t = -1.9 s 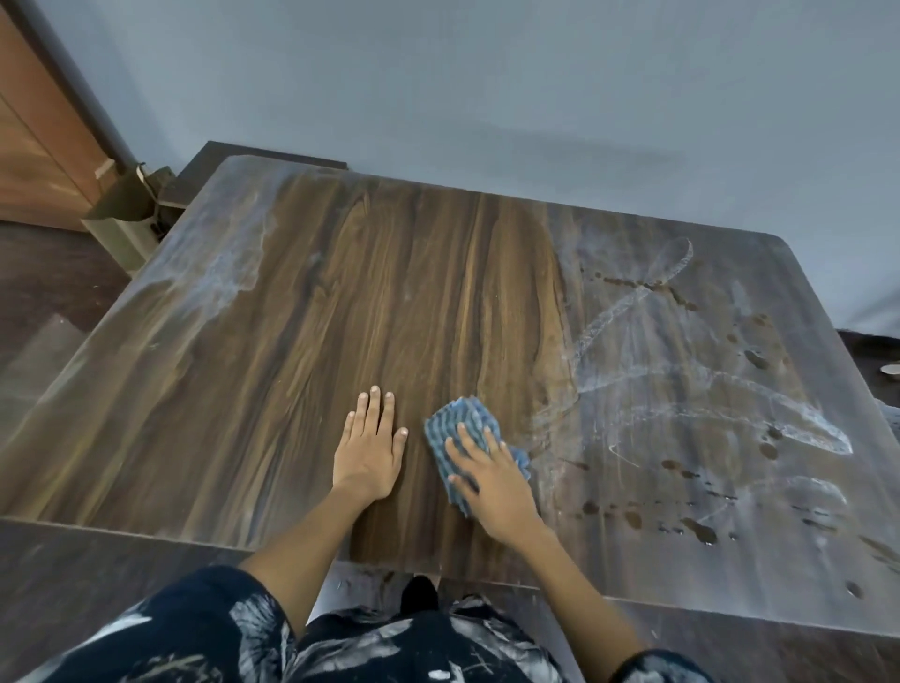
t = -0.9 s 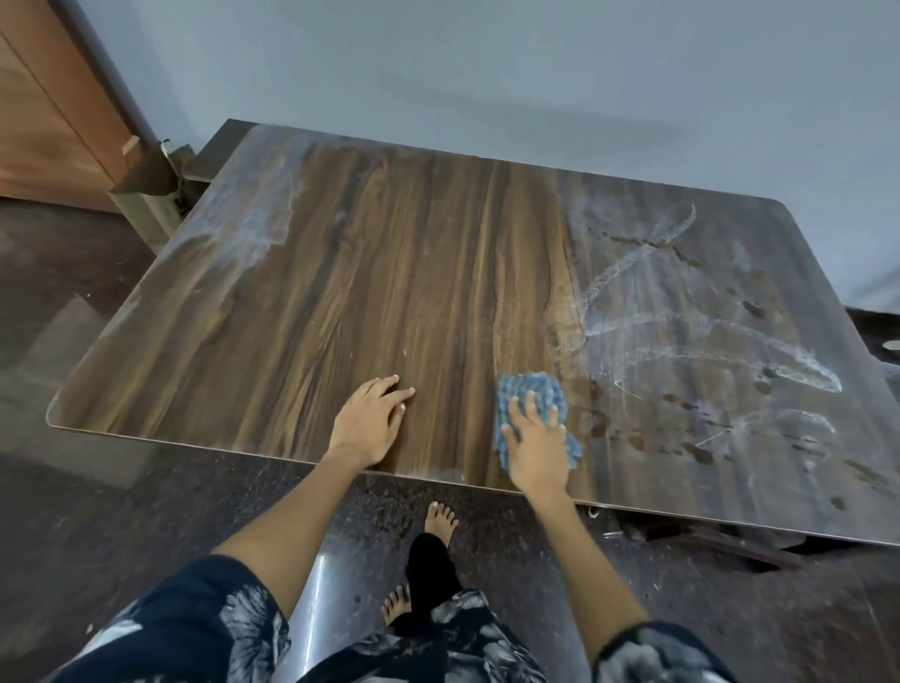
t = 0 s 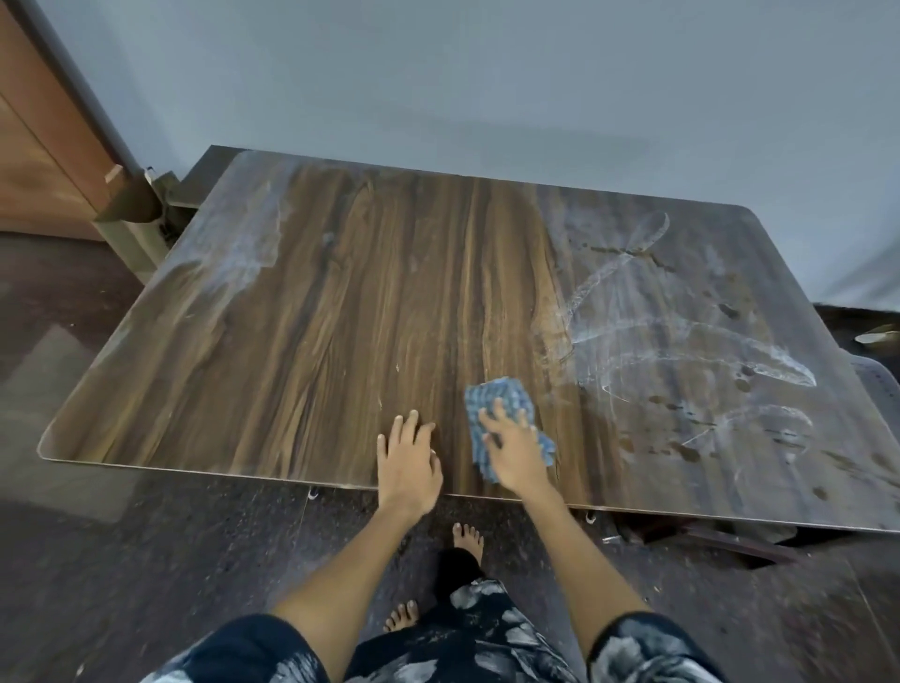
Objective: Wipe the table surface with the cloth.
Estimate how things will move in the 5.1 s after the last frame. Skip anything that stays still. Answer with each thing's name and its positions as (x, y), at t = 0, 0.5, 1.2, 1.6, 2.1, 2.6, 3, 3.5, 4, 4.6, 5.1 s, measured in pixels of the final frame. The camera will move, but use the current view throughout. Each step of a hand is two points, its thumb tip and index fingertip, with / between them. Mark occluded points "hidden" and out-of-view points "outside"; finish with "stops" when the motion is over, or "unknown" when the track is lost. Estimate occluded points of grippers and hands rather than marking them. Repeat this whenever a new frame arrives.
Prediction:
blue checkered cloth: (505, 424) (542, 403) (558, 267) (552, 209) (527, 212) (524, 201) (571, 200) (573, 229) (540, 208) (547, 235) (597, 236)
left hand: (427, 446)/(428, 416) (500, 380)/(498, 352) (528, 272)/(519, 254) (524, 243)/(514, 228) (522, 244)/(509, 235) (521, 244)/(509, 234) (519, 244)/(508, 232) (510, 247)/(507, 234) stops
right hand: (487, 430)/(479, 406) (537, 411)/(521, 391) (556, 271)/(544, 260) (545, 208)/(537, 200) (528, 216)/(517, 207) (521, 208)/(513, 191) (561, 210)/(561, 187) (575, 236)/(560, 230) (538, 218)/(527, 204) (540, 249)/(531, 231) (582, 245)/(583, 226)

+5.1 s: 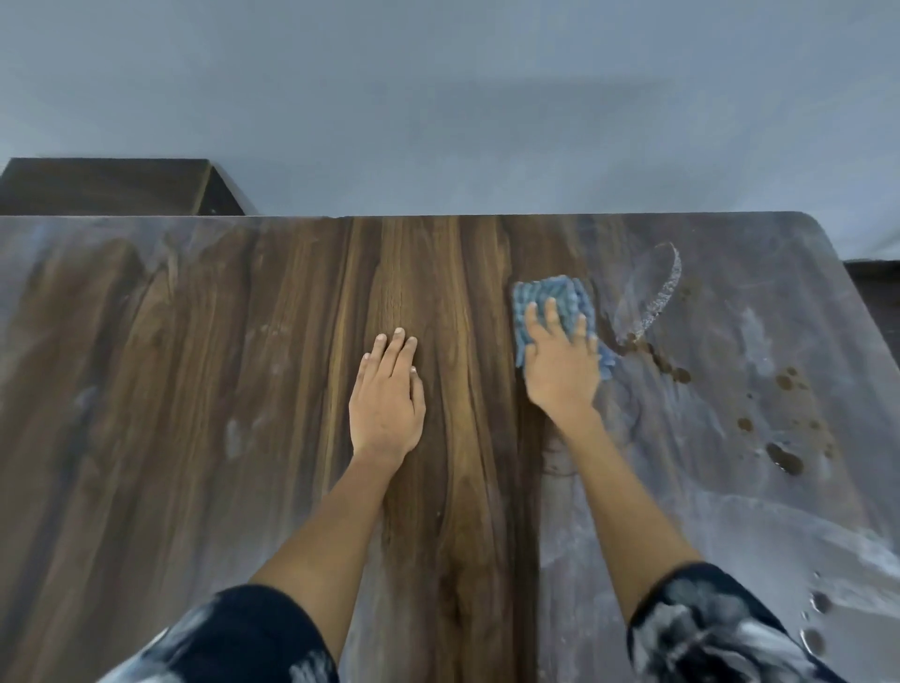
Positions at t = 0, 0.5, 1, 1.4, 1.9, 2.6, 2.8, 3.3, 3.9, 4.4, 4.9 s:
blue checkered cloth: (557, 324) (553, 433) (485, 567) (497, 501) (595, 515) (601, 541) (492, 627) (562, 615) (633, 649) outside outside
left hand: (407, 366)/(406, 337) (410, 439)/(396, 399) (392, 560)/(378, 506) (383, 604)/(369, 545) (374, 624)/(365, 562) (374, 640)/(366, 577) (377, 641)/(367, 577) (380, 662)/(370, 595) outside/(381, 633) outside outside
right hand: (532, 344)/(533, 303) (552, 466)/(533, 416) (489, 608)/(460, 549) (487, 536)/(466, 473) (575, 549)/(566, 480) (576, 577)/(570, 502) (489, 674)/(459, 604) (551, 651)/(523, 579) (624, 679)/(589, 615) outside outside

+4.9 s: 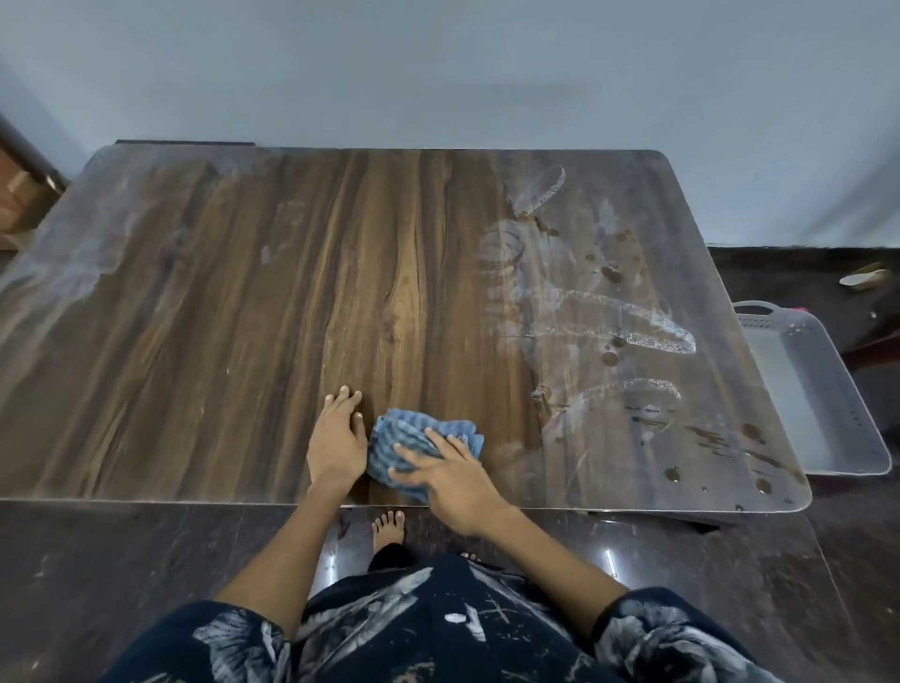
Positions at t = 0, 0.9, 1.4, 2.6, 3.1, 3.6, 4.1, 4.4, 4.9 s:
blue checkered cloth: (419, 449) (455, 455) (495, 349) (462, 164) (478, 155) (503, 187) (497, 195) (550, 215) (508, 236)
left hand: (355, 413)/(355, 391) (383, 389)/(390, 363) (451, 319)/(450, 301) (458, 200)/(444, 166) (459, 198)/(440, 162) (457, 209)/(443, 176) (472, 183)/(447, 170) (462, 196)/(449, 183) (456, 228)/(458, 213)
right hand: (413, 481)/(387, 467) (474, 477)/(439, 472) (493, 365)/(471, 352) (463, 172)/(444, 167) (461, 148)/(458, 135) (502, 189)/(488, 186) (491, 200)/(483, 191) (542, 217)/(537, 204) (487, 242)/(488, 231)

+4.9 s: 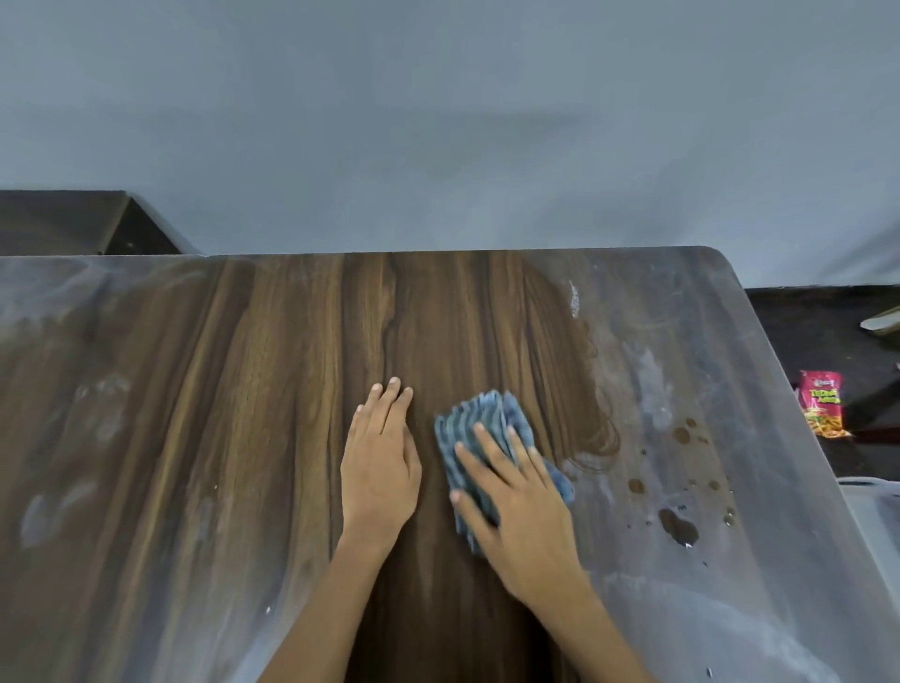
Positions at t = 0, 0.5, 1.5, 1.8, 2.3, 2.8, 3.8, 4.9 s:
blue checkered cloth: (494, 462) (507, 452) outside (605, 607) outside outside outside outside
left hand: (400, 425)/(404, 390) (388, 551)/(383, 495) outside/(343, 618) outside/(336, 640) outside outside outside outside
right hand: (456, 486)/(456, 439) (462, 467)/(473, 412) outside (550, 607)/(571, 544) outside outside/(475, 666) outside outside

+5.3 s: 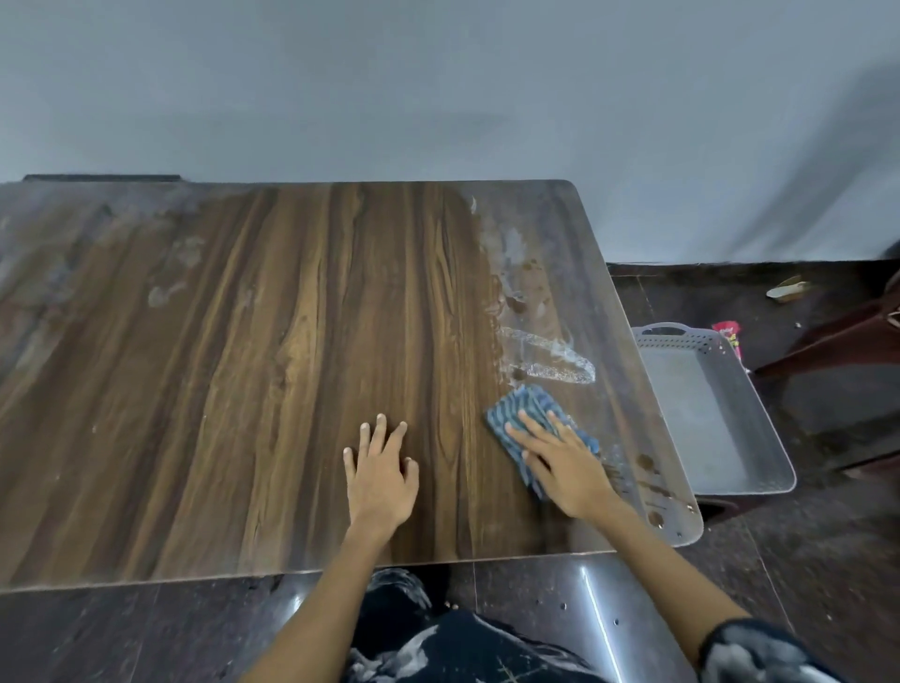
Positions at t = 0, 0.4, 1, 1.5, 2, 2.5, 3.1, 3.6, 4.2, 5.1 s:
blue checkered cloth: (536, 435) (490, 374) (478, 281) (483, 206) (499, 197) (468, 206) (473, 220) (484, 219) (503, 240) (482, 334)
left hand: (406, 450)/(400, 416) (435, 360)/(431, 331) (435, 278)/(426, 256) (440, 231)/(429, 213) (441, 232)/(432, 216) (435, 239)/(432, 232) (433, 237)/(431, 228) (434, 238)/(430, 228) (429, 276)/(426, 262) (424, 325)/(416, 303)
right hand: (526, 446)/(508, 419) (476, 390)/(465, 362) (466, 295)/(456, 272) (466, 208)/(464, 194) (487, 202)/(485, 186) (465, 212)/(453, 199) (469, 233)/(456, 218) (476, 230)/(469, 212) (489, 251)/(485, 229) (474, 356)/(462, 324)

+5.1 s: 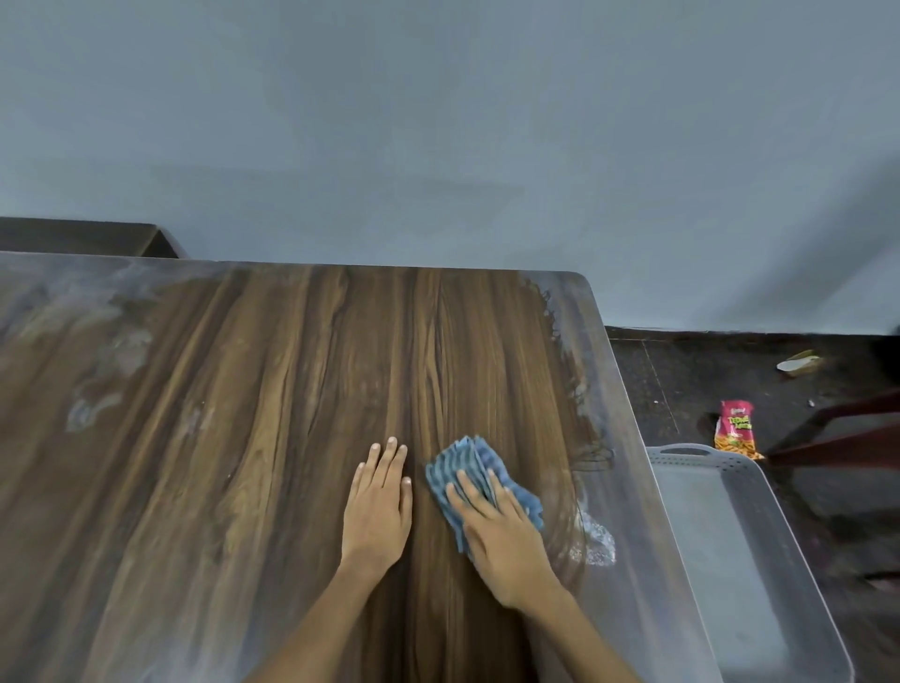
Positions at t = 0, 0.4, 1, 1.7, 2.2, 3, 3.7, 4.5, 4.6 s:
blue checkered cloth: (477, 490) (557, 453) (567, 523) (536, 597) (455, 587) outside outside outside outside
left hand: (405, 473)/(398, 439) (399, 501)/(393, 463) (391, 538)/(385, 496) (388, 552)/(385, 509) (381, 585)/(378, 539) (374, 681)/(363, 626) outside outside/(385, 666) outside/(396, 648)
right hand: (465, 520)/(453, 474) (529, 459)/(537, 419) (563, 539)/(546, 500) (537, 620)/(517, 570) (437, 612)/(428, 564) outside outside outside outside

